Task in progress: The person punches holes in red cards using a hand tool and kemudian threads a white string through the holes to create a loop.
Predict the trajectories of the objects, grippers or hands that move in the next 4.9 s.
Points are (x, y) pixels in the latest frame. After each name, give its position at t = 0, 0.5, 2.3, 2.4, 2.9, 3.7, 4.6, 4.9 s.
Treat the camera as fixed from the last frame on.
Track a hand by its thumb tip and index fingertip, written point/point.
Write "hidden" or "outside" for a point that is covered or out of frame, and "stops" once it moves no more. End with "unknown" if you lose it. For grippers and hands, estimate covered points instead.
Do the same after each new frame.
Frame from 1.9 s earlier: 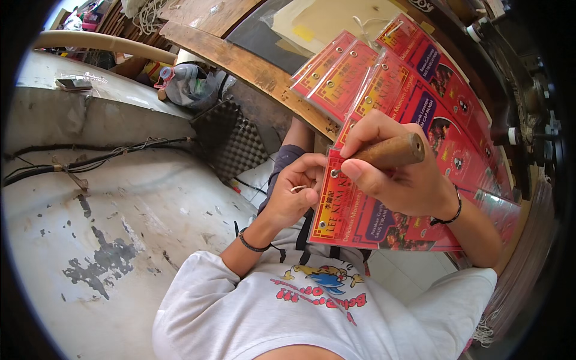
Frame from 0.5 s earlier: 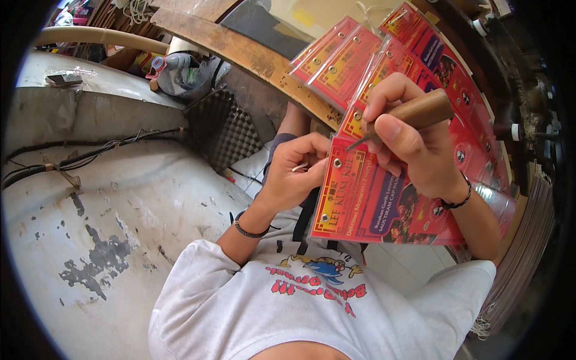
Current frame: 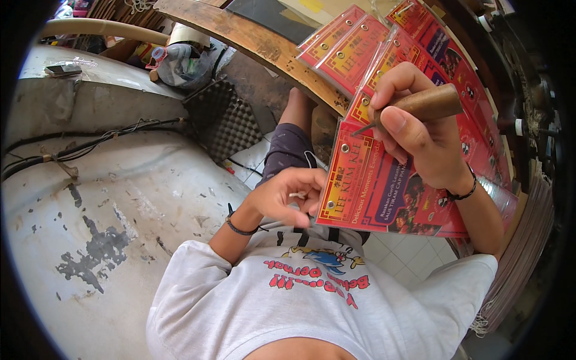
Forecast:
wooden-handled awl: (419, 107) (404, 187) (458, 98) (412, 46) outside outside stops
long red printed card: (419, 191) (435, 177) (456, 195) (456, 195) (456, 195) (456, 195) (457, 182) (449, 201)
white string: (309, 159) hidden hidden hidden (320, 184) (333, 163) hidden (485, 292)
left hand: (314, 219)/(341, 192) (360, 224)/(364, 196) (318, 181)/(339, 176) (321, 182)/(336, 173) (312, 184)/(318, 178) (241, 101)/(234, 109) (347, 155)/(358, 165) (352, 185)/(354, 193)
right hand: (382, 121)/(377, 118) (361, 201)/(371, 182) (440, 123)/(426, 96) (413, 81)/(393, 64) (347, 28)/(344, 10) (416, 237)/(413, 222) unknown

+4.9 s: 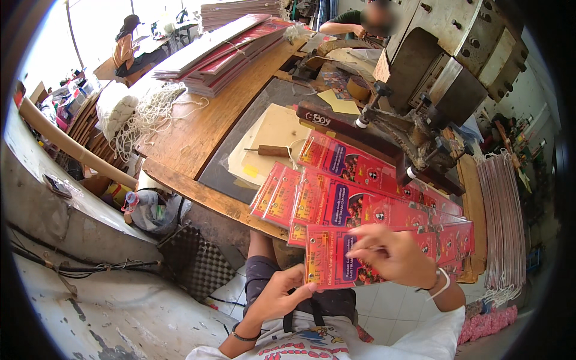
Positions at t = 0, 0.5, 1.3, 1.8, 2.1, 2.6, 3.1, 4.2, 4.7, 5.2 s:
long red printed card: (387, 256) (390, 254) (402, 244) (403, 243) (405, 242) (405, 245) (407, 244) (403, 236) (401, 226) (398, 225)
white string: (445, 283) (422, 254) (423, 264) (423, 263) (422, 266) (434, 262) (433, 265) (435, 261) (428, 263) (419, 268)
left hand: (312, 279)/(318, 285) (313, 277)/(322, 279) (323, 266)/(325, 267) (325, 263)/(326, 263) (325, 267)/(328, 261) (324, 277)/(322, 263) (328, 278)/(323, 261) (326, 277)/(326, 229) (329, 259)/(324, 221) (327, 266)/(328, 222)
right hand: (359, 254)/(355, 240) (334, 246)/(326, 237) (344, 255)/(334, 243) (344, 258)/(336, 247) (345, 259)/(334, 250) (351, 251)/(343, 243) (350, 250)/(344, 242) (341, 244)/(335, 234) (338, 237)/(331, 228) (335, 243)/(331, 236)

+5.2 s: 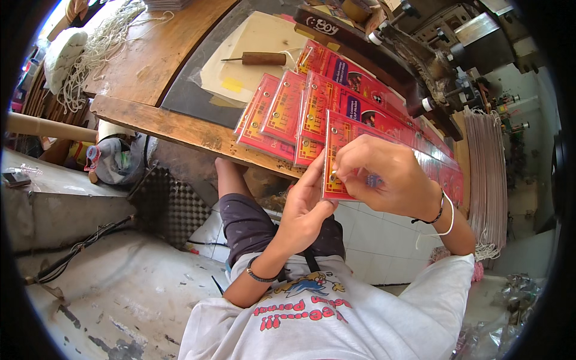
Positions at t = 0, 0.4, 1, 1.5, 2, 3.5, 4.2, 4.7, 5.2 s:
long red printed card: (407, 157) (406, 159) (406, 163) (402, 181) (399, 184) stops
white string: (451, 214) (460, 218) (460, 222) (451, 228) (445, 224) (442, 233) (443, 229) stops
left hand: (331, 203)/(328, 148) (334, 200)/(328, 146) (336, 198)/(327, 145) (310, 215)/(315, 191) (306, 220)/(314, 201) (308, 207)/(317, 198) (302, 204)/(314, 191) (304, 198)/(310, 187) (305, 199)/(306, 187)
right hand: (348, 175)/(345, 167) (353, 182)/(344, 168) (358, 184)/(347, 167) (348, 213)/(335, 202) (340, 220)/(334, 209) (337, 215)/(326, 206) (334, 210)/(329, 199) (333, 206)/(326, 195) (327, 204)/(326, 193)

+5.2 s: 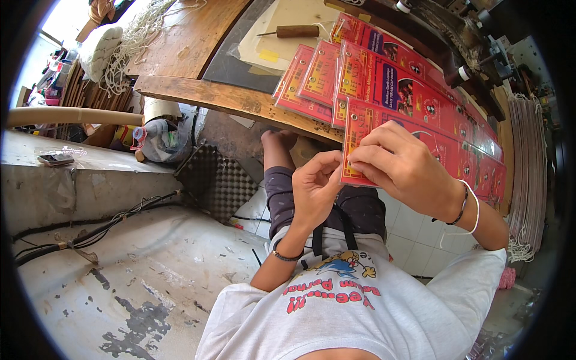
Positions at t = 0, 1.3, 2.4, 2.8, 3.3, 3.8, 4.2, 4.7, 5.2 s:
long red printed card: (436, 153) (420, 171) (450, 179) (434, 168) (507, 207) (493, 192) (450, 151) (467, 177) (463, 184)
white string: (477, 205) (366, 154) (484, 149) (543, 118) (518, 213) (468, 168) (453, 192) (441, 219) (435, 187)
left hand: (343, 167)/(344, 155) (292, 157)/(297, 152) (482, 106)/(491, 97) unknown
right hand: (363, 171)/(362, 158) (413, 152)/(408, 141) (504, 146)/(494, 149) (449, 189)/(479, 181) (514, 225)/(525, 242) (438, 219)/(440, 211) (431, 238)/(430, 225) (480, 229)/(478, 224) (447, 163)/(442, 149)

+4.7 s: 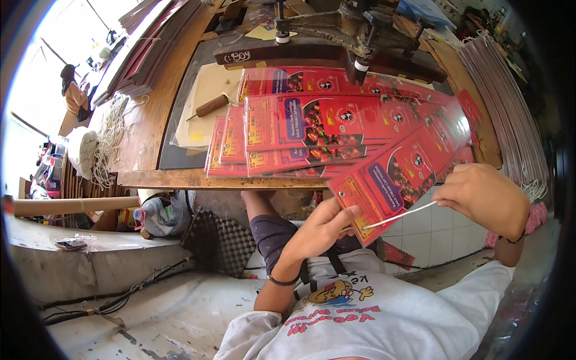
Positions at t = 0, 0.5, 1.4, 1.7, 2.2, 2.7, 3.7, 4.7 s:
long red printed card: (414, 162) (409, 172) (408, 171) (411, 163) (407, 166) (411, 164) (408, 170) (402, 171)
white string: (400, 215) (364, 193) (367, 194) (371, 252) (375, 248) (375, 237) (372, 225) (374, 231)
left hand: (356, 204)/(367, 207) (347, 203)/(338, 180) (334, 194)/(326, 190) (350, 213)/(345, 203) (345, 209)/(345, 197) (334, 198)/(327, 194) (332, 203)/(338, 190) (334, 199)/(341, 187)
right hand: (450, 206)/(447, 202) (371, 164)/(355, 154) (370, 155)/(360, 153) (358, 216)/(343, 195) (365, 204)/(358, 197) (348, 203)/(342, 193) (348, 194)/(347, 187) (350, 190)/(339, 176)

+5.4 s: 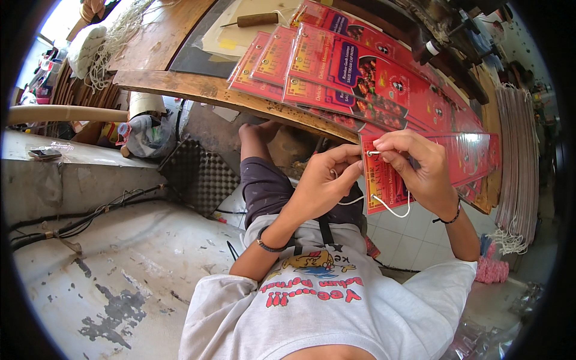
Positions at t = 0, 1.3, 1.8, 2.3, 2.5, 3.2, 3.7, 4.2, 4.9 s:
white string: (398, 215) (399, 217) (397, 212) (398, 216) (395, 215) (395, 213) (390, 207) stops
left hand: (363, 164)/(367, 152) (365, 169)/(369, 152) (363, 166)/(368, 151) (363, 167)/(367, 152) (351, 167)/(346, 147) (368, 176)/(369, 170) (348, 170)/(350, 156) (357, 169)/(363, 151) (357, 161)/(359, 156)
right hand: (386, 154)/(385, 144) (384, 159)/(379, 151) (390, 162)/(382, 148) (383, 165)/(380, 150) (383, 172)/(391, 163) (382, 185)/(384, 171) (382, 169)/(382, 158) (382, 173)/(376, 160) (381, 183)/(375, 147)

